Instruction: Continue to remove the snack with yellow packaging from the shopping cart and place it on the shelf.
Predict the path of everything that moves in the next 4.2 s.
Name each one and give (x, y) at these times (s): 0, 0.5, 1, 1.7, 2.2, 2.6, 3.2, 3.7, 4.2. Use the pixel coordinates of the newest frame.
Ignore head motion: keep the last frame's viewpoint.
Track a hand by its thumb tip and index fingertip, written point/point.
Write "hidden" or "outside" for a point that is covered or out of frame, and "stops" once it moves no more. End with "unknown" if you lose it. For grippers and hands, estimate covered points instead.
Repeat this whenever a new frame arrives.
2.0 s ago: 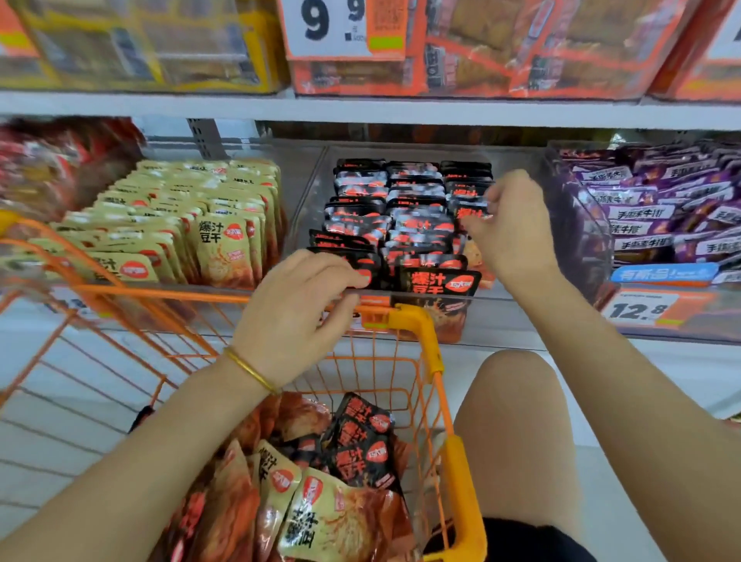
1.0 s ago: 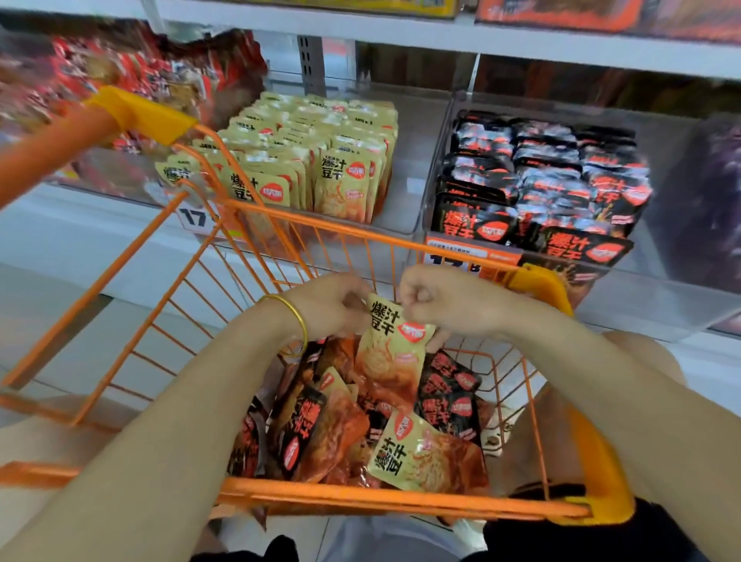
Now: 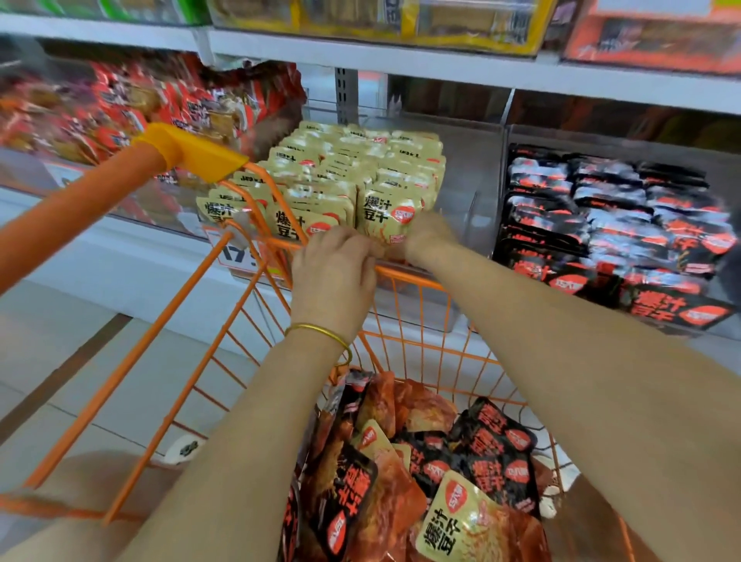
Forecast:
yellow snack packet: (475, 527) (475, 527) (445, 430) (398, 209) (387, 226) (391, 234) (391, 234) hidden hidden
yellow snack packet: (387, 489) (387, 489) (387, 489) (387, 489) (387, 489) (387, 489) (441, 429) (421, 185) (385, 226)
left hand: (364, 258)/(375, 256) (415, 289)/(420, 291) (439, 394)/(429, 386) (363, 279)/(361, 245) (358, 283)/(363, 239) (385, 278)/(392, 276) (421, 345)/(412, 342) (353, 228)/(346, 201) (358, 274)/(373, 257)
right hand: (392, 242)/(401, 233) (426, 421)/(448, 421) (449, 391)/(465, 379) (392, 202)/(406, 209) (382, 245)/(416, 221) (392, 350)/(410, 349) (454, 416)/(466, 408) (427, 183)/(426, 170) (402, 243)/(409, 236)

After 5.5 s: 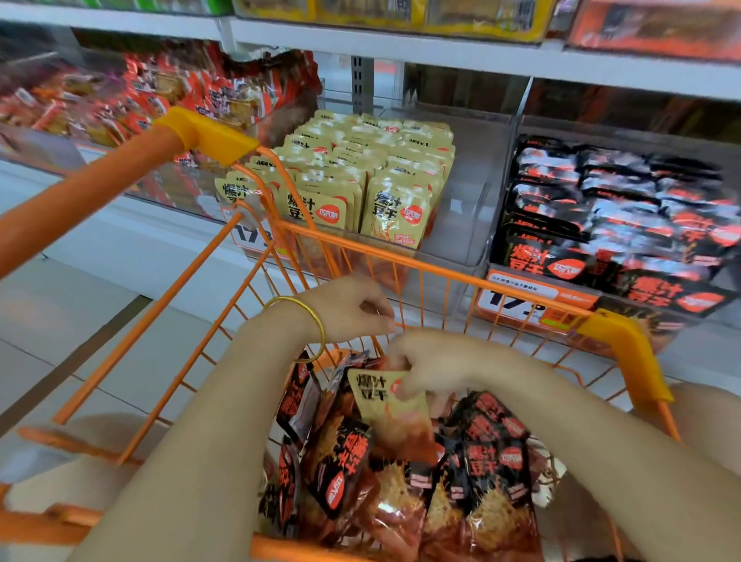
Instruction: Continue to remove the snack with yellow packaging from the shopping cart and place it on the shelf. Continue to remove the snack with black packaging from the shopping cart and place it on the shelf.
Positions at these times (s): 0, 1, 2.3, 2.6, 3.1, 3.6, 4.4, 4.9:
yellow snack packet: (394, 413) (392, 220) stops
black snack packet: hidden hidden (407, 358) (427, 336) (581, 338) outside (677, 258) (720, 252)
left hand: (399, 316)/(394, 317) (357, 253)/(366, 236) (388, 298)/(366, 300) (398, 320)/(394, 320) (596, 282)/(590, 256) (690, 295)/(707, 254) (635, 284)/(662, 263) (505, 354)/(493, 358)
right hand: (394, 392)/(409, 376) (401, 221)/(418, 208) (439, 338)/(458, 332) (467, 341)/(485, 311) (580, 338)/(595, 321) outside (700, 275)/outside (549, 351)/(536, 351)

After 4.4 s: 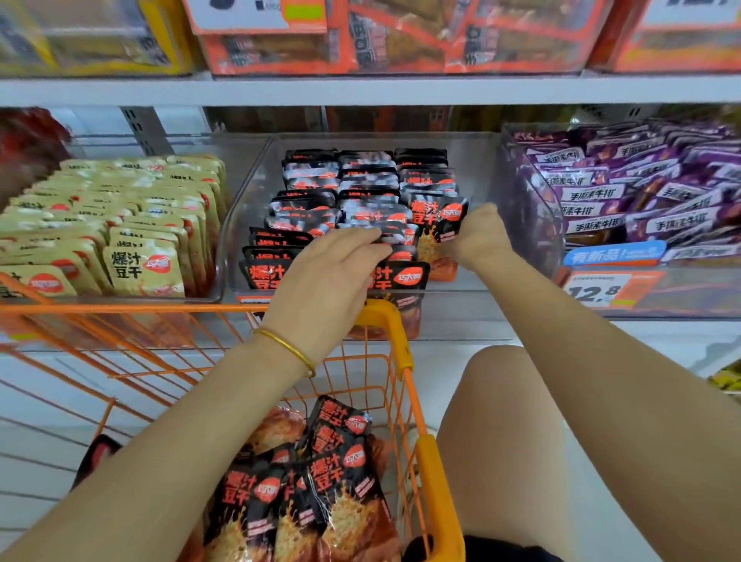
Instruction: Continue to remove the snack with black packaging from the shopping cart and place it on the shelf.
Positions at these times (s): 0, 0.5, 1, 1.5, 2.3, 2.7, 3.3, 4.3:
black snack packet: (351, 508) (351, 508) (360, 509) (331, 314) (441, 242) (440, 240) (431, 232) hidden
black snack packet: hidden hidden hidden (342, 472) (342, 472) (342, 472) (343, 478) (440, 197)
left hand: (358, 277)/(379, 252) (281, 374)/(281, 380) (273, 420)/(279, 411) (309, 249)/(307, 248) (380, 267)/(403, 228) (347, 284)/(369, 266) (275, 411)/(277, 396) (365, 230)/(365, 204)
right hand: (449, 245)/(475, 221) (302, 362)/(295, 365) (331, 466)/(339, 459) (332, 318)/(330, 308) (447, 241)/(463, 226) (453, 233)/(491, 205) (325, 450)/(340, 445) (435, 210)/(443, 192)

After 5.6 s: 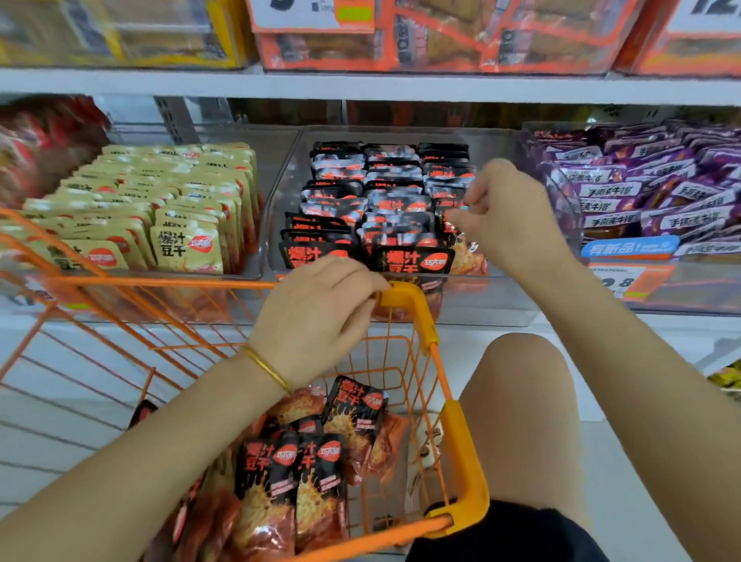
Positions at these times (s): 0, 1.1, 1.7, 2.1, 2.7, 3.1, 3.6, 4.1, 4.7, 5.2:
black snack packet: (465, 240) (452, 233) hidden hidden hidden hidden hidden hidden hidden hidden
black snack packet: (352, 424) (350, 299) (462, 240) (468, 239) (469, 237) (469, 237) hidden hidden hidden hidden
black snack packet: (387, 444) (387, 444) (387, 444) (387, 444) (371, 444) (361, 417) (502, 199) (470, 248) (474, 254) (458, 254)
left hand: (368, 296)/(381, 287) (335, 275)/(324, 272) (412, 263)/(430, 223) (378, 280)/(393, 261) (283, 408)/(275, 404) (305, 396)/(300, 364) (423, 244)/(424, 213) (396, 251)/(433, 220) (378, 262)/(396, 243) (290, 337)/(308, 335)
right hand: (450, 207)/(470, 194) (363, 303)/(363, 293) (471, 250)/(484, 245) (481, 244)/(516, 220) (348, 410)/(347, 393) (331, 396)/(330, 391) (506, 178)/(530, 168) (480, 237)/(490, 231) (486, 233)/(530, 200) (471, 225)/(483, 200)

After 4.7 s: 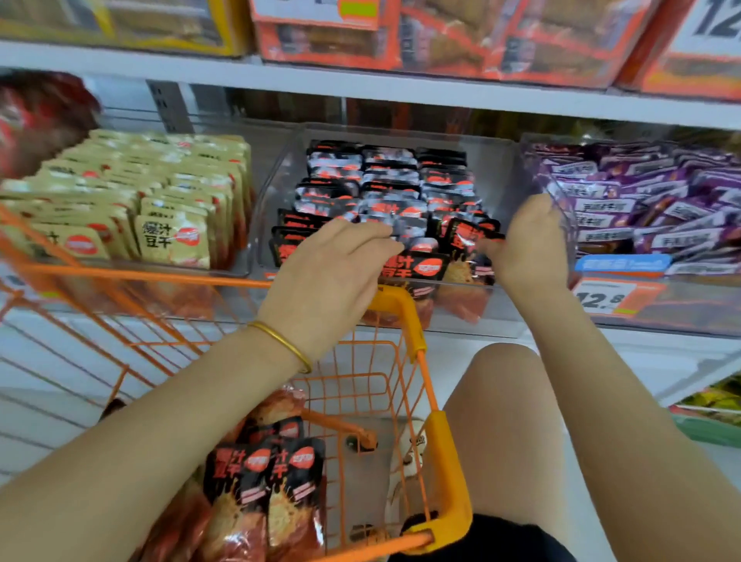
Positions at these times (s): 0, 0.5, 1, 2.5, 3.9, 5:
black snack packet: (468, 262) (451, 261) (456, 261) hidden hidden hidden
black snack packet: (295, 499) (295, 499) (292, 506) (457, 279) (447, 281) hidden
black snack packet: (236, 506) (236, 506) (236, 506) (236, 506) (293, 466) (459, 270)
left hand: (370, 265)/(390, 247) (275, 338)/(294, 337) (253, 428)/(259, 415) (396, 281)/(423, 235) (273, 429)/(280, 401) (353, 285)/(369, 280)
right hand: (480, 241)/(525, 210) (466, 232)/(479, 208) (299, 453)/(314, 447) (464, 263)/(478, 253) (285, 436)/(293, 429) (475, 267)/(506, 239)

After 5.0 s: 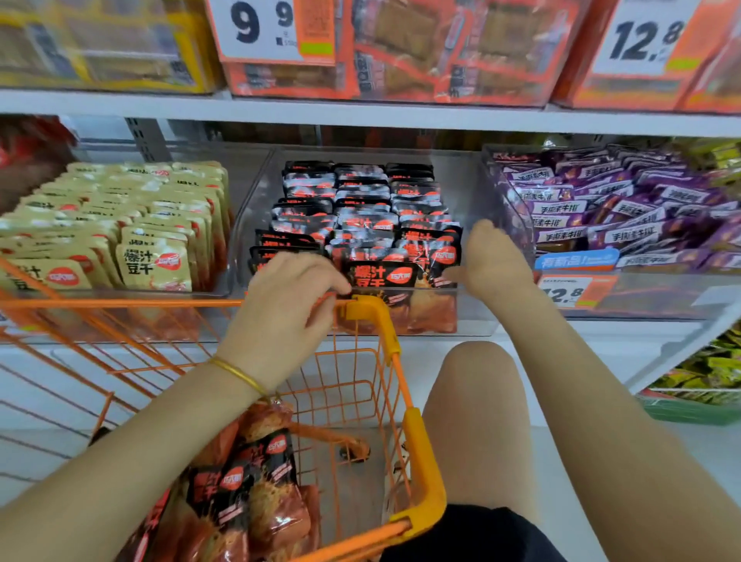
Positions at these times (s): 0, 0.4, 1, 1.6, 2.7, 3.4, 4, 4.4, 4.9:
black snack packet: (276, 487) (276, 487) (276, 480) (469, 206) (436, 286) (436, 286) (436, 286) hidden hidden
black snack packet: hidden hidden hidden hidden hidden (261, 450) (280, 372) (350, 275) (444, 262)
left hand: (329, 297)/(345, 291) (231, 384)/(240, 387) (250, 427)/(257, 390) (411, 227)/(416, 191) (371, 269)/(399, 240) (188, 386)/(213, 382) (243, 387)/(243, 371) (353, 241)/(348, 230) (401, 268)/(397, 254)
right hand: (446, 272)/(473, 244) (267, 403)/(287, 404) (276, 429)/(280, 429) (478, 189)/(502, 167) (440, 276)/(454, 242) (279, 413)/(278, 405) (295, 371)/(300, 346) (349, 281)/(352, 249) (452, 269)/(471, 230)

